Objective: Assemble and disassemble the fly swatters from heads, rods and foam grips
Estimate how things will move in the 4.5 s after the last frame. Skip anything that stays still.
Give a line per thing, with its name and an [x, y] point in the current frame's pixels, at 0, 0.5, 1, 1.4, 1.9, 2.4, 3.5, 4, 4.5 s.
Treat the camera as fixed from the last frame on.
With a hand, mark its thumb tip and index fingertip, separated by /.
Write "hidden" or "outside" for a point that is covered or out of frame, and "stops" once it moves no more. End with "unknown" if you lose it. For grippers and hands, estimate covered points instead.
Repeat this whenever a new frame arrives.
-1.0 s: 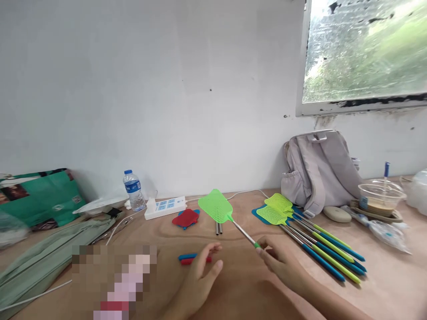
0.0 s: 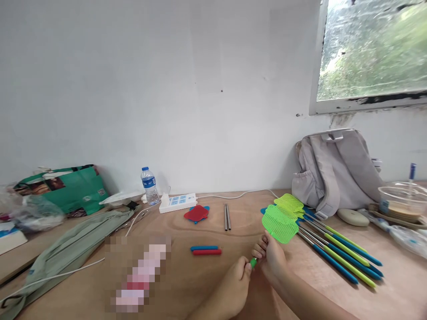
green swatter head: [280, 224] [288, 206] [263, 213] [260, 215] [264, 215] [217, 233] [205, 235] [192, 225] [200, 209]
green foam grip: [252, 264] [231, 288] [214, 261] [211, 256] [213, 257] hidden hidden [206, 253] [206, 253]
metal rod: [263, 250] [265, 239] [270, 270] [263, 269] [258, 262] [252, 241] [269, 244] [282, 237] [287, 238]
left hand: [251, 264]/[252, 278] [235, 271]/[235, 298] [211, 264]/[222, 261] [208, 263]/[220, 259] [208, 263]/[218, 256] [234, 263]/[244, 262] [233, 255]/[230, 256] [191, 213]/[193, 212] [188, 204]/[190, 204]
right hand: [263, 224]/[267, 241] [265, 210]/[277, 219] [259, 229]/[268, 234] [257, 236]/[264, 239] [257, 236]/[258, 234] [247, 244]/[244, 241] [250, 249]/[251, 255] [273, 234]/[286, 248] [285, 217]/[285, 229]

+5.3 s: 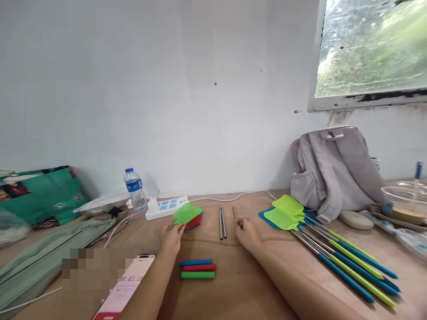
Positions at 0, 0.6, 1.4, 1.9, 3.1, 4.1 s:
metal rod: [236, 218] [229, 221] stops
lime swatter head: [281, 218] [281, 218] [281, 218] [281, 218] [240, 272] [234, 262]
lime foam grip: [367, 284] [367, 284] [367, 284] hidden [358, 316] [355, 319]
metal rod: [319, 246] [319, 246] [319, 246] [314, 242] [294, 294] [290, 290]
left hand: [181, 224]/[177, 219] [185, 224]/[185, 220] [227, 273]/[234, 275] [231, 287]/[240, 291] [240, 278]/[246, 272] [226, 264]/[226, 256]
right hand: [238, 227]/[235, 224] [233, 234]/[228, 235] [292, 262]/[283, 261] [320, 243]/[320, 253] [277, 291]/[284, 309] [278, 288]/[271, 292]

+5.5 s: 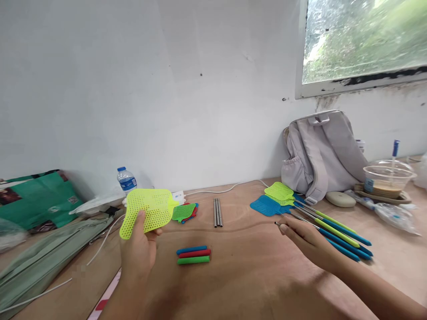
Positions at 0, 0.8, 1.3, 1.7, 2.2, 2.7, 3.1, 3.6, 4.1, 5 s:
lime swatter head: [148, 211] [181, 214] [189, 215] [182, 217] stops
lime foam grip: hidden hidden [321, 252] [293, 268] [277, 273] [239, 294] [219, 294] [191, 265] [186, 265] [189, 282]
metal rod: [287, 228] [311, 236] [334, 244] [320, 243] [299, 251] [327, 233] [265, 239] [228, 211] [226, 214] [226, 214]
left hand: [148, 206]/[144, 201] [176, 207]/[177, 208] [192, 206]/[186, 203] [296, 314]/[286, 267] [269, 278]/[273, 276] [246, 289]/[248, 301] [219, 293]/[238, 276] [190, 273]/[209, 261] [178, 278]/[197, 250] [192, 277]/[213, 256]
right hand: [282, 228]/[289, 240] [317, 260]/[328, 275] [344, 236]/[336, 243] [324, 221]/[323, 233] [312, 229]/[302, 254] [339, 202]/[334, 216] [259, 235]/[252, 219] [231, 213]/[225, 207] [238, 227]/[232, 225] [262, 268]/[254, 274]

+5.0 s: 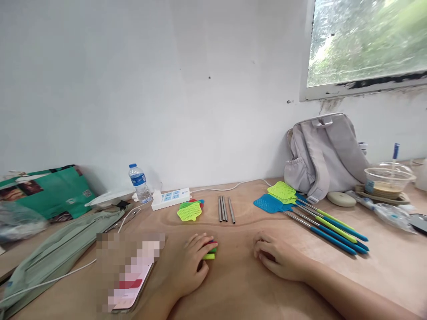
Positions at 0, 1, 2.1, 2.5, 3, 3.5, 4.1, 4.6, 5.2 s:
blue swatter head: [268, 204] [268, 204] [290, 190] [298, 209] [306, 193] [324, 199] [311, 190] [287, 187] [231, 214]
blue foam grip: [334, 241] [334, 241] [250, 244] [258, 251] [256, 256] [226, 234] [235, 239] [230, 240] [230, 247]
metal rod: [298, 220] [300, 221] [268, 226] [278, 239] [281, 228] [296, 229] [286, 233] [282, 236] [281, 231]
left hand: [200, 264]/[219, 246] [215, 254]/[220, 245] [255, 253]/[256, 243] [262, 257]/[268, 264] [258, 250]/[265, 268] [223, 241]/[233, 230] [225, 242]/[229, 222] [220, 244]/[223, 223] [228, 239]/[212, 213]
right hand: [265, 257]/[257, 262] [291, 219]/[286, 219] [264, 221]/[265, 225] [269, 219]/[281, 237] [275, 213]/[285, 230] [305, 204]/[313, 220] [287, 210]/[298, 225] [283, 207]/[283, 218] [262, 229]/[253, 227]

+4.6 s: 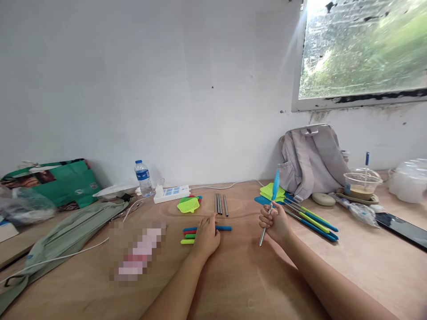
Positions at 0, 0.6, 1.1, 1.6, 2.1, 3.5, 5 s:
blue swatter head: [276, 186] [225, 208] [219, 231] [201, 216] [169, 212] [184, 210] [183, 203]
metal rod: [266, 224] [264, 218] [263, 227] [272, 216] [278, 217] [258, 227] [224, 203]
left hand: [215, 231]/[218, 214] [220, 222]/[209, 203] [224, 230]/[220, 224] [202, 213]/[196, 210] [163, 207]/[167, 207] [176, 207]/[178, 207] [218, 238]/[220, 246]
right hand: [269, 201]/[269, 210] [249, 216]/[242, 216] [242, 232]/[238, 232] [255, 216]/[253, 218] [262, 208]/[273, 219] [256, 224]/[248, 224] [227, 222]/[221, 210]

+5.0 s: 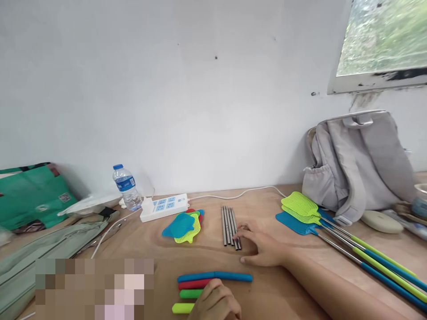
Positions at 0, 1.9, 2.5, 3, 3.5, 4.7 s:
blue fly swatter with rod and grip: [354, 258] [354, 258] [354, 258] [346, 262] [348, 254] [275, 297]
left hand: [236, 308]/outside outside [234, 304]/outside [231, 306]/outside [234, 314]/outside outside
right hand: [245, 263]/[233, 239] [333, 251]/[325, 246] [336, 254]/[325, 245] [331, 253]/[320, 246] [332, 256]/[313, 242] [261, 243]/[282, 267]

